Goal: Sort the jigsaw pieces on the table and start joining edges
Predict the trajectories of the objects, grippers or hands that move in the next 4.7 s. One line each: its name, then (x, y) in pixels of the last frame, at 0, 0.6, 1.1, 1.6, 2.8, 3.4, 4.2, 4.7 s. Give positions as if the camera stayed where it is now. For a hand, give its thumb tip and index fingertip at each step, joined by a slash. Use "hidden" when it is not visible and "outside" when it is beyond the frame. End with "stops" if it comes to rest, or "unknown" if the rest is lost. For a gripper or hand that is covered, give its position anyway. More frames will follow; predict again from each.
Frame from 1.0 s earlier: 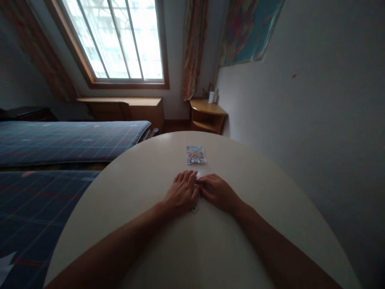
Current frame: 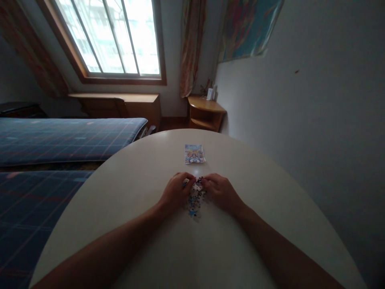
left hand: (193, 179)/(195, 180) (186, 179)/(188, 175) (186, 180)/(188, 176) (185, 175)/(184, 172) (179, 174)/(183, 172) (189, 182)/(191, 177) (193, 185)/(193, 186) (183, 172)/(185, 173)
right hand: (203, 179)/(200, 183) (215, 174)/(215, 176) (207, 181)/(205, 177) (208, 176)/(208, 178) (208, 179)/(204, 176) (203, 188)/(200, 184) (210, 176)/(209, 175) (210, 178)/(206, 175)

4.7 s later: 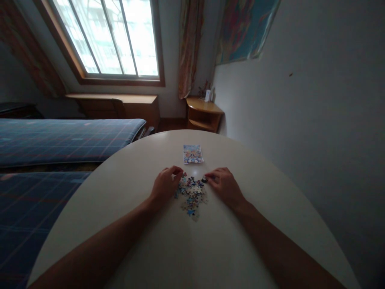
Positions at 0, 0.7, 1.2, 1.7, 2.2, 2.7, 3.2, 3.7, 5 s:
left hand: (181, 173)/(183, 173) (173, 170)/(175, 171) (184, 187)/(188, 185) (186, 185)/(188, 184) (180, 175)/(182, 176) (183, 178)/(185, 177) (188, 182)/(191, 177) (193, 193)/(201, 186) (189, 183)/(191, 183)
right hand: (207, 178)/(204, 175) (202, 191)/(199, 190) (209, 175)/(207, 176) (211, 172)/(212, 174) (205, 184)/(202, 183) (201, 193)/(195, 185) (204, 187)/(197, 182) (205, 189)/(198, 182) (201, 203)/(202, 197)

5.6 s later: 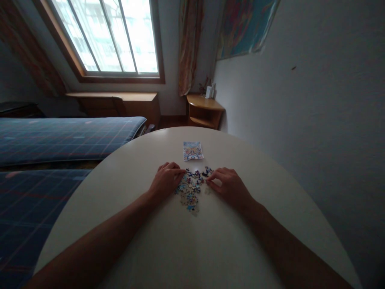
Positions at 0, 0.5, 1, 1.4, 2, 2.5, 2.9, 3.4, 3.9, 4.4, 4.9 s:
left hand: (183, 174)/(186, 172) (184, 183)/(185, 182) (187, 177)/(186, 177) (187, 177)/(186, 178) (188, 183)/(190, 182) (188, 183)/(193, 179) (189, 185)/(199, 179) (189, 182)/(193, 180) (189, 183)/(190, 180) (188, 181)/(190, 182) (190, 183)/(192, 183)
right hand: (208, 181)/(209, 182) (207, 192)/(205, 190) (204, 190)/(204, 191) (200, 189)/(196, 183) (197, 192)/(194, 190) (200, 185)/(200, 184) (200, 186)/(195, 176) (198, 189)/(192, 180) (199, 187)/(193, 182) (198, 190)/(192, 185) (196, 193)/(192, 190)

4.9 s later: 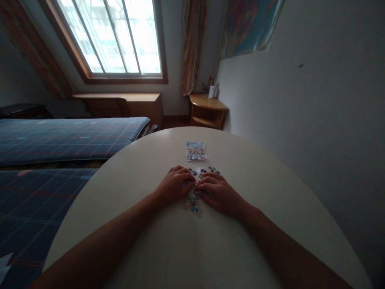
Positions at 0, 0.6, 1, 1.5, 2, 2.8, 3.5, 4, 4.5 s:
pile of jigsaw pieces: (194, 195) (198, 193) (195, 191) (194, 192) (193, 192) (193, 190) (196, 179) stops
left hand: (193, 183)/(195, 183) (194, 188)/(197, 185) (184, 178)/(191, 177) (185, 180)/(191, 183) (186, 178)/(194, 178) (185, 183)/(188, 183) (187, 185)/(187, 185) (191, 183)/(190, 185) (191, 192)/(193, 190)
right hand: (199, 193)/(196, 191) (203, 182)/(199, 178) (203, 185)/(201, 181) (200, 190)/(200, 184) (199, 197)/(198, 190) (202, 186)/(202, 185) (193, 206)/(189, 200) (193, 201)/(192, 198) (193, 201)/(195, 201)

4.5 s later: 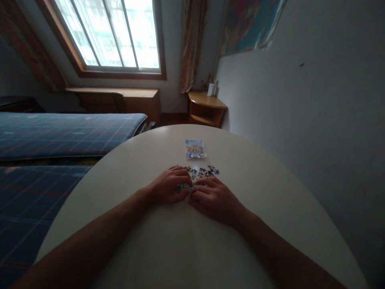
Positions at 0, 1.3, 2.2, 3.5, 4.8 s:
pile of jigsaw pieces: (194, 179) (195, 184) (193, 181) (197, 187) (213, 175)
left hand: (189, 192)/(192, 189) (187, 177)/(187, 180) (182, 172)/(187, 169) (193, 194)/(195, 172) (188, 180)/(190, 168)
right hand: (191, 200)/(193, 200) (202, 184)/(199, 182) (201, 198)/(202, 198) (201, 190)/(198, 175) (207, 178)/(204, 169)

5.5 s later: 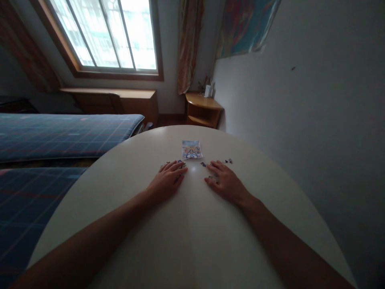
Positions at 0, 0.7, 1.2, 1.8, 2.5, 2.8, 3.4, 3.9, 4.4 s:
light blue jigsaw piece: hidden hidden hidden hidden hidden hidden (188, 192) (194, 182) (193, 190)
left hand: (183, 176)/(188, 169) (181, 176)/(186, 168) (181, 176)/(186, 168) (178, 173)/(181, 167) (171, 171)/(174, 161) (179, 177)/(178, 159) (183, 177)/(186, 164) (176, 173)/(178, 162) (181, 175)/(179, 162)
right hand: (206, 177)/(207, 164) (208, 173)/(216, 160) (209, 173)/(211, 162) (212, 172)/(208, 164) (199, 187)/(194, 183) (198, 188)/(192, 183) (196, 197)/(186, 190) (199, 187)/(194, 181) (198, 194)/(192, 189)

